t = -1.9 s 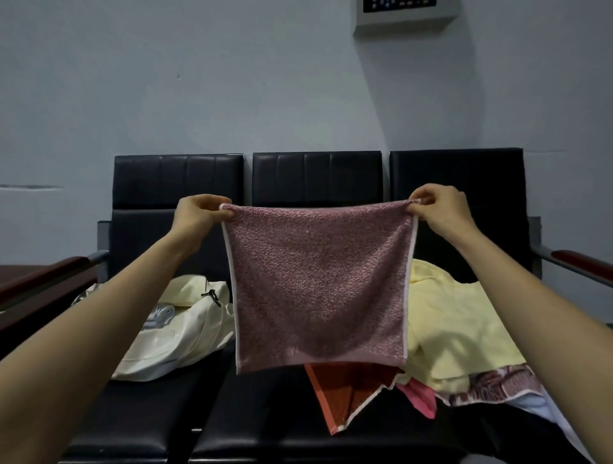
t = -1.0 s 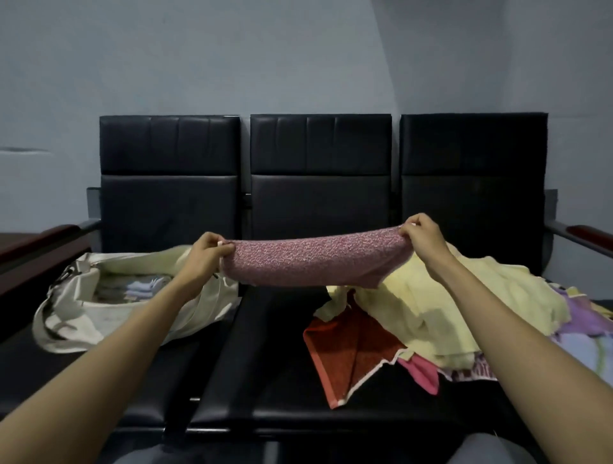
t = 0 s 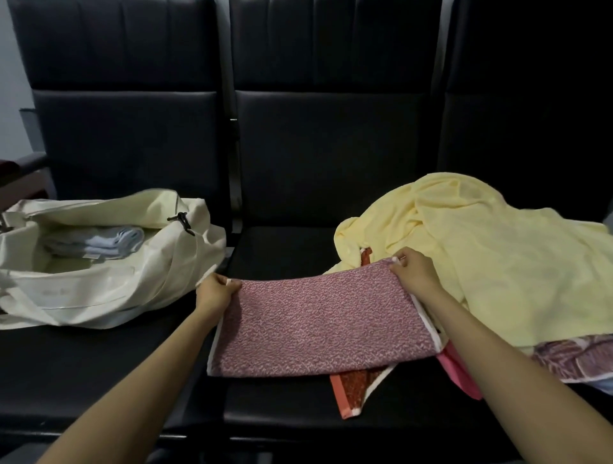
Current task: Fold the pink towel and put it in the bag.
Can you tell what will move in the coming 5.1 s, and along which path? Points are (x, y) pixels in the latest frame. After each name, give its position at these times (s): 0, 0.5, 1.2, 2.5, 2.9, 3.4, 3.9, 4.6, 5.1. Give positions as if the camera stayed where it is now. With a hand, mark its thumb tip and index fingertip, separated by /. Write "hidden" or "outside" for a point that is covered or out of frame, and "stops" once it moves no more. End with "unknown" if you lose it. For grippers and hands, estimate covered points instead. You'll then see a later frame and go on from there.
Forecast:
pink speckled towel: (321, 323) (315, 327) (364, 331) (396, 308) (377, 318) (354, 327) (343, 312) (339, 316) (345, 312)
left hand: (240, 283)/(234, 291) (253, 318)/(240, 320) (372, 303)/(378, 268) (397, 283)/(396, 270) (349, 286)/(345, 283) (302, 305)/(318, 286) (288, 290)/(298, 298) (309, 329)/(307, 269) (313, 317)/(303, 293)
right hand: (390, 262)/(392, 260) (349, 327)/(343, 303) (388, 281)/(373, 282) (403, 288)/(405, 274) (394, 296)/(377, 293) (390, 299)/(385, 296) (378, 297)/(368, 273) (363, 339)/(354, 283) (369, 306)/(365, 287)

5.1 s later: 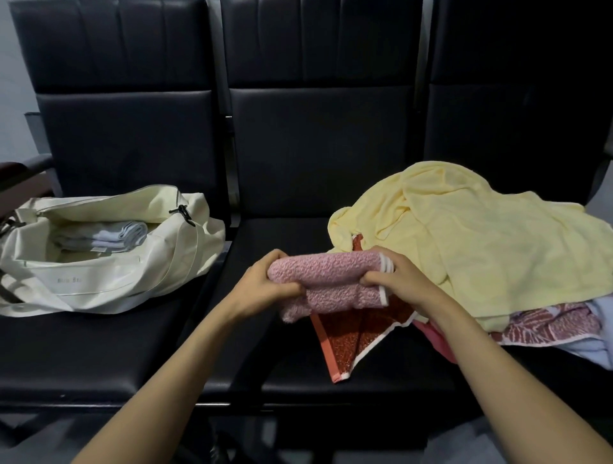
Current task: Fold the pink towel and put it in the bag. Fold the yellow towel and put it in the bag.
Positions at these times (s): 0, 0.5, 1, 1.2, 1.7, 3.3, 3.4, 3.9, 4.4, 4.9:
pink speckled towel: (330, 282) (327, 276) (301, 266) (260, 243) (122, 203) (97, 237) (96, 235) (87, 239) stops
left hand: (304, 290)/(295, 271) (302, 286)/(286, 256) (272, 271)/(254, 222) (228, 245)/(210, 221) (91, 221)/(78, 207) unknown
right hand: (356, 281)/(353, 265) (354, 259)/(354, 243) (333, 272)/(343, 216) (295, 247)/(306, 212) (160, 197)/(164, 177) (109, 246)/(106, 242) (118, 246)/(113, 238) (180, 191)/(170, 186) (415, 226)/(410, 218) (464, 256)/(473, 235)

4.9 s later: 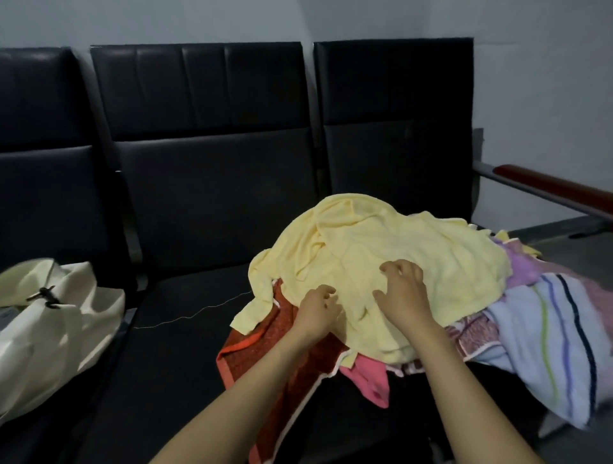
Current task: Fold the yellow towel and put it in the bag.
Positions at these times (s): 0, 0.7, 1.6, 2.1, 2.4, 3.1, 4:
yellow towel with a small label: (412, 268) (409, 284) (283, 343) (271, 354) (282, 331) (271, 325) (272, 330)
left hand: (338, 302)/(333, 289) (346, 274)/(353, 282) (176, 352)/(165, 340) (222, 434)/(219, 422) (196, 344)/(190, 356) (203, 398)/(193, 392) (174, 365)/(174, 373)
right hand: (378, 288)/(383, 265) (350, 296)/(351, 299) (266, 362)/(268, 360) (285, 370)/(285, 356) (295, 393)/(288, 356) (282, 341)/(281, 343) (314, 331)/(318, 329)

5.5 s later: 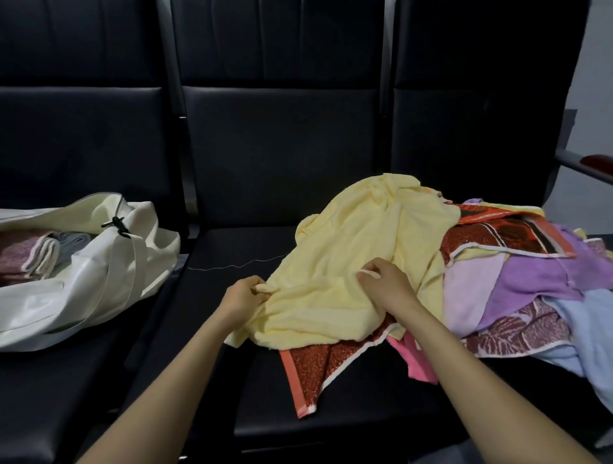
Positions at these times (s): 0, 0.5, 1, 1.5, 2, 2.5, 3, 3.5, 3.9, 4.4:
yellow towel with a small label: (340, 277) (318, 318) (318, 308) (329, 307) (324, 305) (345, 304) (348, 304) (334, 309) (317, 240) (297, 286)
left hand: (266, 293)/(267, 296) (220, 329)/(212, 325) (245, 276)/(248, 278) (282, 296)/(284, 294) (251, 270)/(259, 277) (273, 300)/(259, 305) (275, 292)/(264, 299) (236, 265)/(242, 262) (153, 165)/(164, 142) (76, 101)/(64, 28)
right hand: (359, 269)/(360, 272) (374, 338)/(378, 336) (396, 272)/(401, 276) (380, 295)/(382, 295) (378, 284)/(385, 286) (439, 284)/(439, 276) (443, 287)/(439, 284) (421, 285)/(421, 277) (463, 173)/(460, 163) (489, 97)/(506, 12)

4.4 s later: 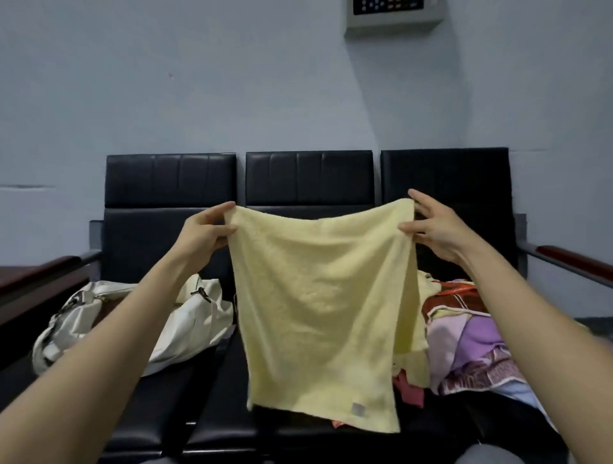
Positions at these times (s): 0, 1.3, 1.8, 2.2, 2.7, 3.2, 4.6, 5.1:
yellow towel with a small label: (321, 311) (316, 347) (312, 303) (308, 301) (310, 295) (304, 286) (307, 371) (307, 379)
left hand: (237, 230)/(237, 206) (239, 287)/(239, 287) (235, 235)/(234, 209) (223, 219)/(223, 204) (226, 208)/(221, 195) (199, 204)/(195, 190) (223, 383)/(231, 378) (229, 392)/(224, 388)
right hand: (399, 227)/(404, 194) (398, 297)/(396, 299) (396, 222)/(395, 212) (397, 217)/(391, 208) (398, 207)/(395, 196) (410, 200)/(410, 187) (387, 394)/(383, 385) (388, 414)/(388, 412)

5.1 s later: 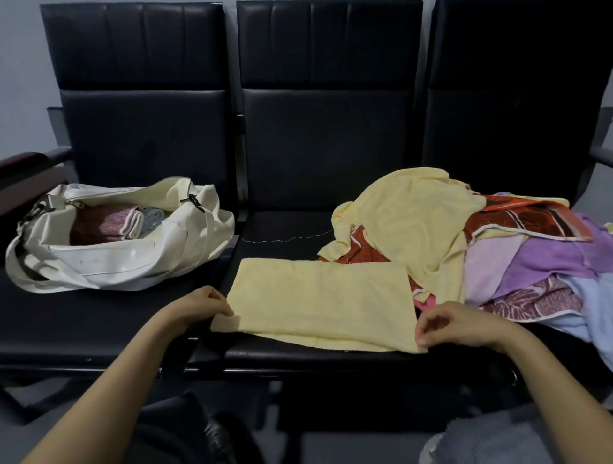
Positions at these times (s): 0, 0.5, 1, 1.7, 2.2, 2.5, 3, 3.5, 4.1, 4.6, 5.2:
yellow towel with a small label: (321, 303) (315, 303) (318, 307) (358, 313) (362, 306) (364, 306) (355, 271) (336, 284) (344, 270) (342, 274) (320, 273)
left hand: (232, 312)/(226, 308) (257, 287)/(235, 286) (262, 268)/(267, 261) (360, 292)/(369, 282) (327, 291)/(319, 292) (344, 285)/(337, 282) (353, 239)/(358, 236) (309, 246)/(297, 243) (307, 284)/(309, 239) (311, 273)/(309, 261) (284, 260)/(289, 260)
right hand: (416, 346)/(416, 344) (349, 309)/(334, 290) (341, 306)/(304, 291) (369, 278)/(370, 272) (401, 290)/(403, 270) (398, 290)/(404, 279) (377, 247)/(351, 265) (372, 262)/(364, 244) (372, 278)/(368, 239) (370, 274)/(373, 252) (345, 271)/(350, 248)

